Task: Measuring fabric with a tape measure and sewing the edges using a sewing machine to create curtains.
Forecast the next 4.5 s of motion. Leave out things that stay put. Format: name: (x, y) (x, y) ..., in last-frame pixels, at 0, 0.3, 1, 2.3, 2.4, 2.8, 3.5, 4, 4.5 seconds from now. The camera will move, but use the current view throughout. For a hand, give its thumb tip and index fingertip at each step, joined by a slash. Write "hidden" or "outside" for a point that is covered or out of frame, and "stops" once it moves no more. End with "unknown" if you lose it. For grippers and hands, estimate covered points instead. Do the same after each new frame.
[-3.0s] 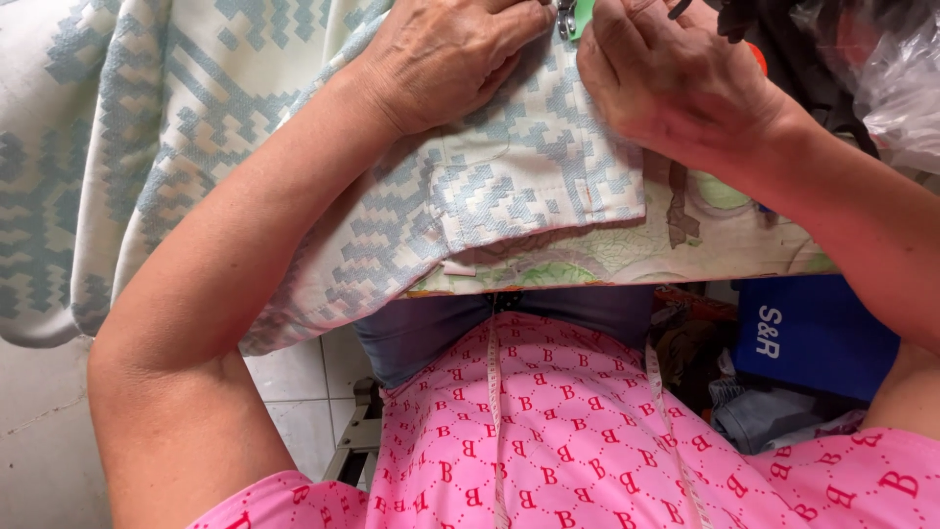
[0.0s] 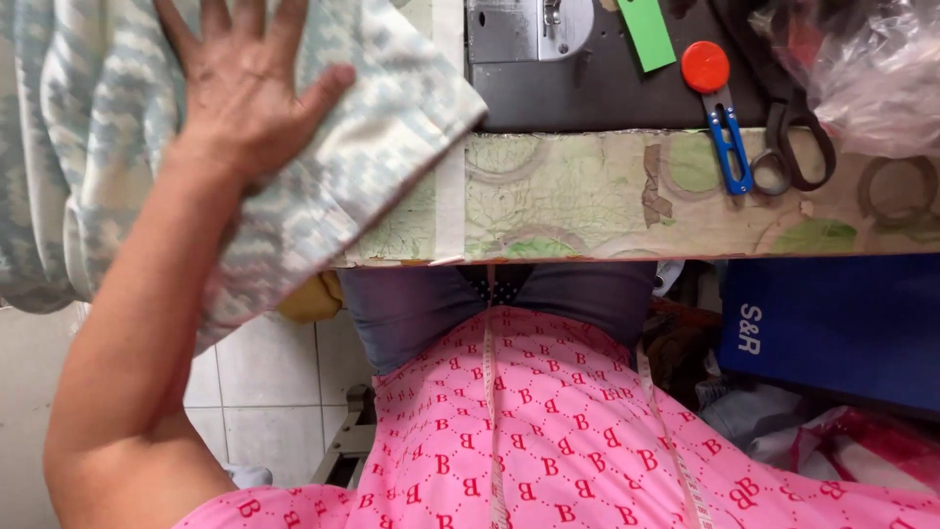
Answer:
pale blue and white patterned curtain fabric: (220, 147) (215, 238) (243, 280) (294, 277) (292, 283) (283, 281) (283, 322) (266, 318) (261, 249)
blue-handled thread snips: (728, 144) (728, 144) (765, 196) (566, 311) (575, 324) (569, 341) (548, 312) (536, 307) (540, 315)
left hand: (348, 64)/outside (454, 279)/(455, 182) (498, 248)/(491, 248) (499, 273)/(513, 215) (475, 250)/(483, 192) (491, 274)/(492, 263) (496, 293)/(486, 306) (503, 317)/(495, 332) (485, 390)/(480, 347)

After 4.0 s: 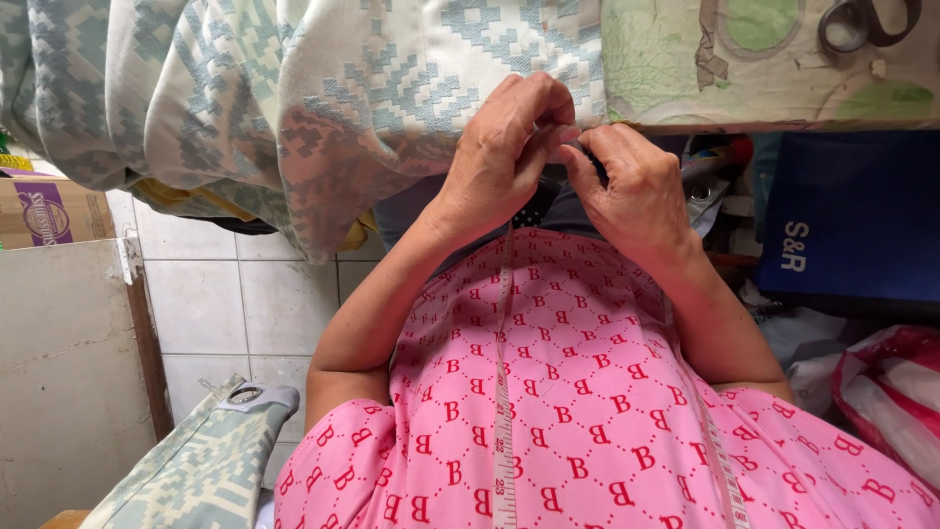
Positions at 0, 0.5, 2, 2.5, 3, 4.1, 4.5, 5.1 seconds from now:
pale blue and white patterned curtain fabric: (331, 103) (315, 80) (219, 59) (266, 32) (210, 39) (107, 50) (275, 79) (287, 80)
blue-handled thread snips: (587, 150) (582, 192) hidden outside outside (365, 81) outside outside
left hand: (564, 122)/(557, 131) (529, 251)/(527, 198) (204, 29)/outside outside outside (249, 182)/(239, 154) outside (252, 9)/outside
right hand: (563, 148)/(582, 151) (566, 194)/(566, 176) (363, 78)/(315, 45) outside outside (349, 116)/(366, 106) outside outside

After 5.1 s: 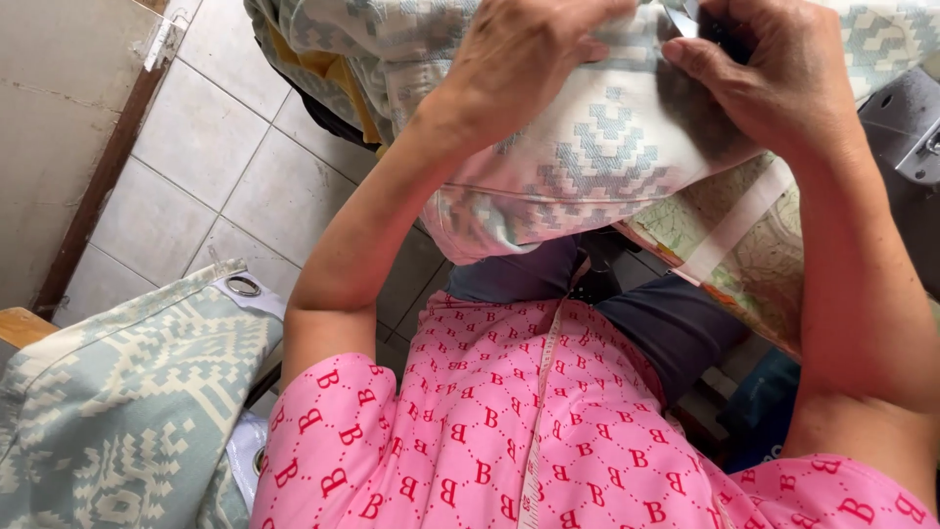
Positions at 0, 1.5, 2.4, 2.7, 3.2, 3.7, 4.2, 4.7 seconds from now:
pale blue and white patterned curtain fabric: (573, 125) (587, 117) (546, 110) (552, 126) (547, 149) (534, 171) (539, 180) (544, 173)
blue-handled thread snips: (708, 29) (654, 81) (683, 54) (696, 36) (740, 41) (658, 130) (617, 207) (630, 214)
left hand: (597, 52)/(621, 6) (577, 54)/(567, 59) (536, 302)/(528, 305) (375, 150)/(361, 153) (463, 162)/(444, 94) (548, 183)/(537, 181) (558, 199)/(556, 194) (574, 200)/(570, 194)
right hand: (677, 45)/(718, 62) (615, 97)/(648, 69) (635, 64)/(667, 34) (657, 50)/(685, 62) (697, 49)/(726, 41) (602, 116)/(638, 139) (581, 199)/(612, 191) (596, 199)/(607, 210)

